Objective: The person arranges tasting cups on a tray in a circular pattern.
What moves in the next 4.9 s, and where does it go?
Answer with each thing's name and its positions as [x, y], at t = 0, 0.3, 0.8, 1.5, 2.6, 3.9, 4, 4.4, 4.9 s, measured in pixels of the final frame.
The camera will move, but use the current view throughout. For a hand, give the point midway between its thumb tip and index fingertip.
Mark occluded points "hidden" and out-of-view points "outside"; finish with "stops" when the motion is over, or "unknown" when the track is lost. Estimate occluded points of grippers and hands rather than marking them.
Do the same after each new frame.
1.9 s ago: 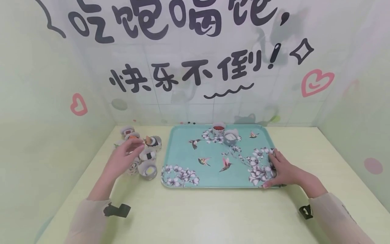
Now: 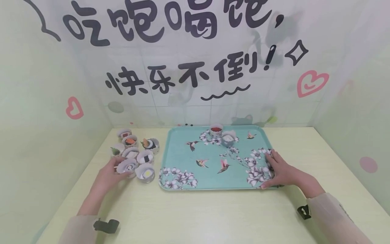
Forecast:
paper cup with panda-face sushi: [127, 168] [125, 166] [126, 160] [146, 153] [185, 151] [228, 149] [229, 148] [230, 145] [230, 144]
left hand: [123, 166] [120, 162] [122, 157] [141, 151] [180, 150] [223, 146] [224, 146] [224, 141] [222, 141]

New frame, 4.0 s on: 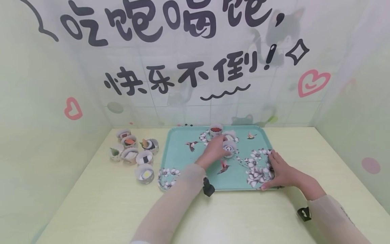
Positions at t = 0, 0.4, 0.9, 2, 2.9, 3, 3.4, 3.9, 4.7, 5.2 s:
paper cup with yellow-topped sushi: [145, 174] [145, 174] [145, 174] [145, 174] [145, 174] [145, 174] [145, 174] [147, 169] [148, 168] [152, 164]
left hand: [224, 146] [224, 142] [222, 141] [184, 144] [137, 163] [137, 164] [138, 166] [140, 170] [141, 169] [144, 165]

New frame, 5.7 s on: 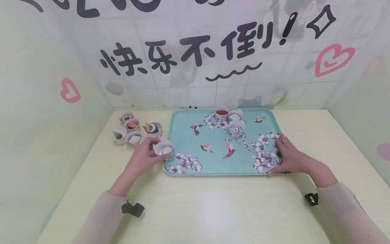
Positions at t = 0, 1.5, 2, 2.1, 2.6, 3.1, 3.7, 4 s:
paper cup with yellow-topped sushi: [165, 150] [214, 139] [225, 138] [227, 138] [234, 139] stops
left hand: [158, 148] [208, 137] [219, 136] [220, 135] [227, 137] [227, 137] [215, 133] [203, 130]

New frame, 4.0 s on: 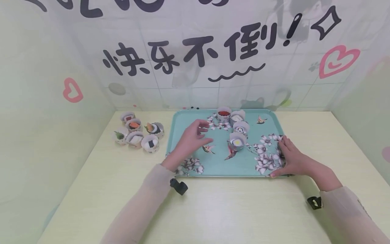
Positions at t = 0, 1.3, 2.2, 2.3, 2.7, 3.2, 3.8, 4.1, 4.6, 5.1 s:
paper cup with seaweed-banded white sushi: [151, 144] [151, 144] [151, 144] [151, 144] [152, 144] [153, 143] [154, 141] [159, 140] [174, 139] [194, 142]
left hand: [205, 131] [138, 142] [139, 147] [140, 147] [143, 146] [146, 142] [148, 140] [154, 137] [169, 137] [190, 140]

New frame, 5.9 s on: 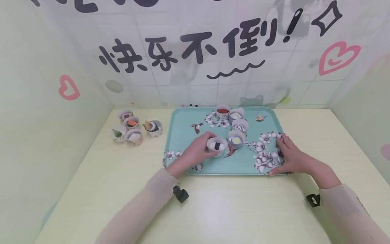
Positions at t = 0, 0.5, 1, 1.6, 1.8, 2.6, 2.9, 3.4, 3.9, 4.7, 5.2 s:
paper cup with seaweed-banded white sushi: [217, 146] [224, 150] [228, 150] stops
left hand: [212, 145] [220, 148] [223, 149] [219, 148] [215, 147] [187, 136] [165, 124] [146, 118] [147, 121] [150, 126] [154, 122]

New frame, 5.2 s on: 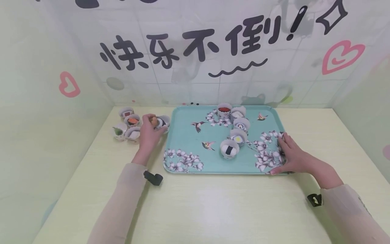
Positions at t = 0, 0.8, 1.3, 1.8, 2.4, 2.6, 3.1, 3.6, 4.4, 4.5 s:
paper cup with shrimp rice ball: [160, 123] [185, 131] [204, 141] [210, 145] stops
left hand: [155, 120] [181, 128] [201, 139] [207, 143] [207, 142] [205, 142] [194, 138] [178, 136] [141, 131] [135, 131]

